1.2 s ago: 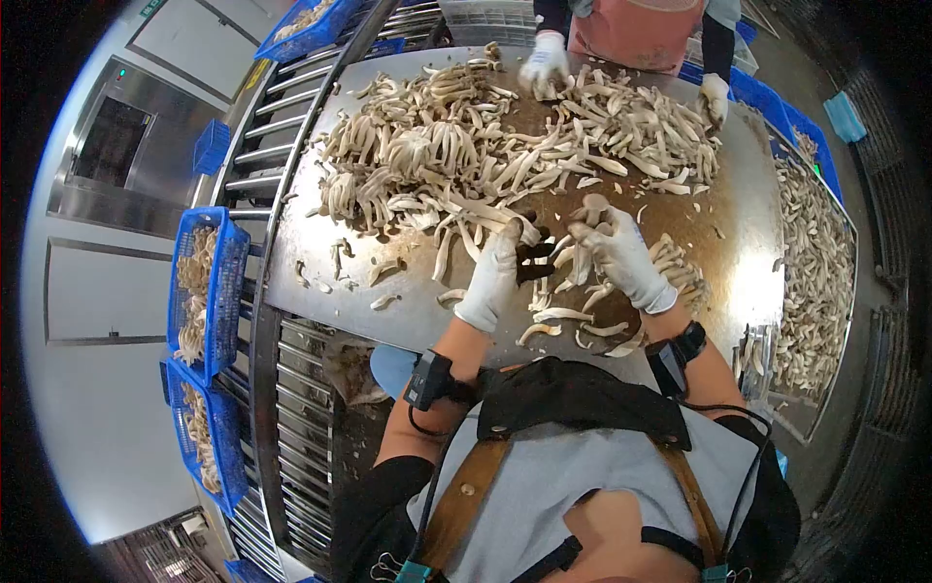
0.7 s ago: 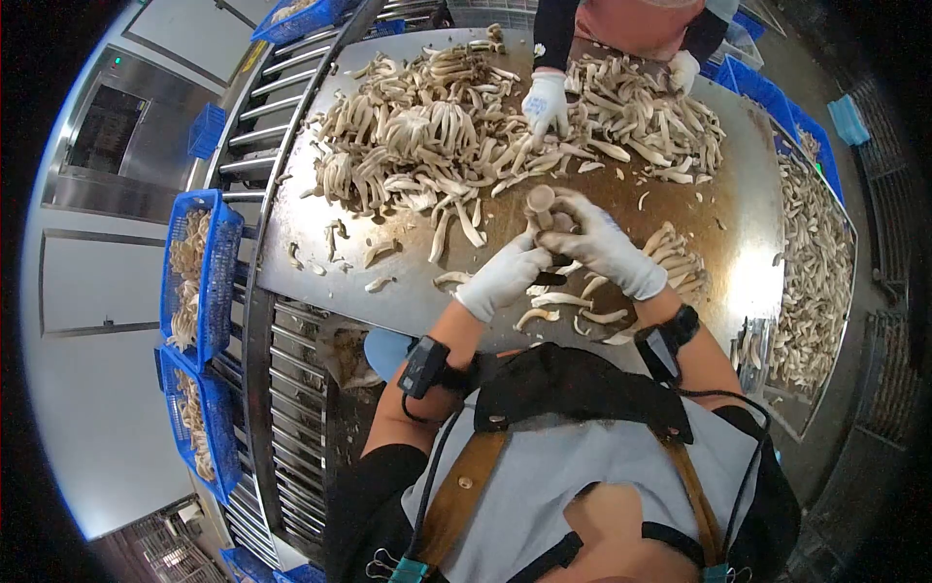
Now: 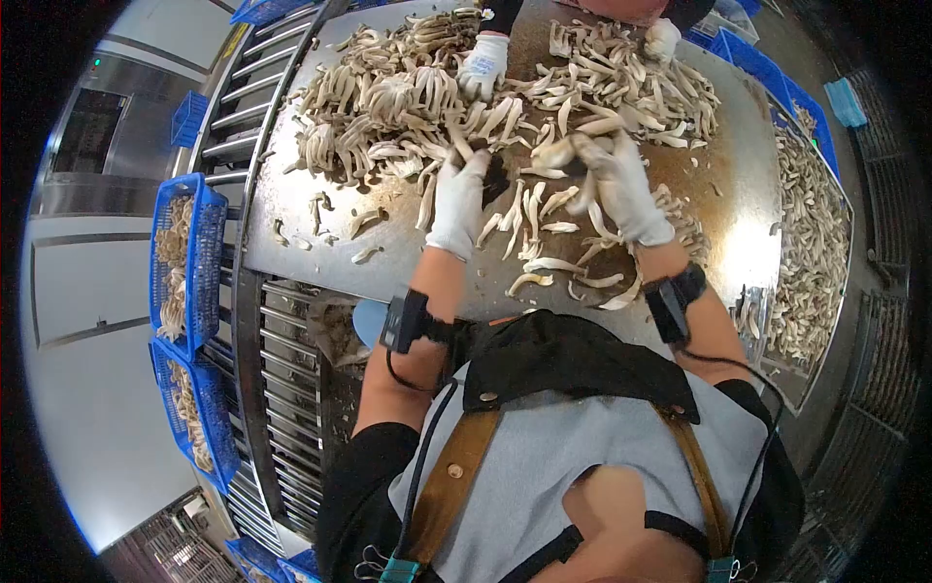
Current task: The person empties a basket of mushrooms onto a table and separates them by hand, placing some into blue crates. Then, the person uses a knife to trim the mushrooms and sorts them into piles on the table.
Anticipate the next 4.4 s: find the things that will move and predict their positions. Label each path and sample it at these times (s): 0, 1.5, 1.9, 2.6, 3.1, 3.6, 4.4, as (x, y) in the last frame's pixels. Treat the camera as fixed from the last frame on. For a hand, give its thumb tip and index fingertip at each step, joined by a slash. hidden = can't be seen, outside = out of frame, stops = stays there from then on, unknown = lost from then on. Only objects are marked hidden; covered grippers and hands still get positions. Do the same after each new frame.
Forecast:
metal cleaver: (751, 324) (751, 324) (751, 324) (751, 324) (739, 317) (647, 304) (709, 258)
large fan-shaped mushroom cluster: (680, 226) (680, 226) (680, 226) (680, 226) (680, 226) (694, 195) (692, 209)
left hand: (492, 159)/(483, 148) (420, 140)/(426, 140) (416, 144)/(436, 144) (431, 126)/(441, 134) (630, 235)/(642, 217) (694, 175)/(677, 121) (706, 200)/(682, 188)
right hand: (569, 156)/(568, 141) (432, 147)/(453, 135) (454, 183)/(478, 169) (712, 380)/(731, 380) (737, 366)/(756, 357) (675, 348)/(678, 336) (725, 309)/(732, 296)

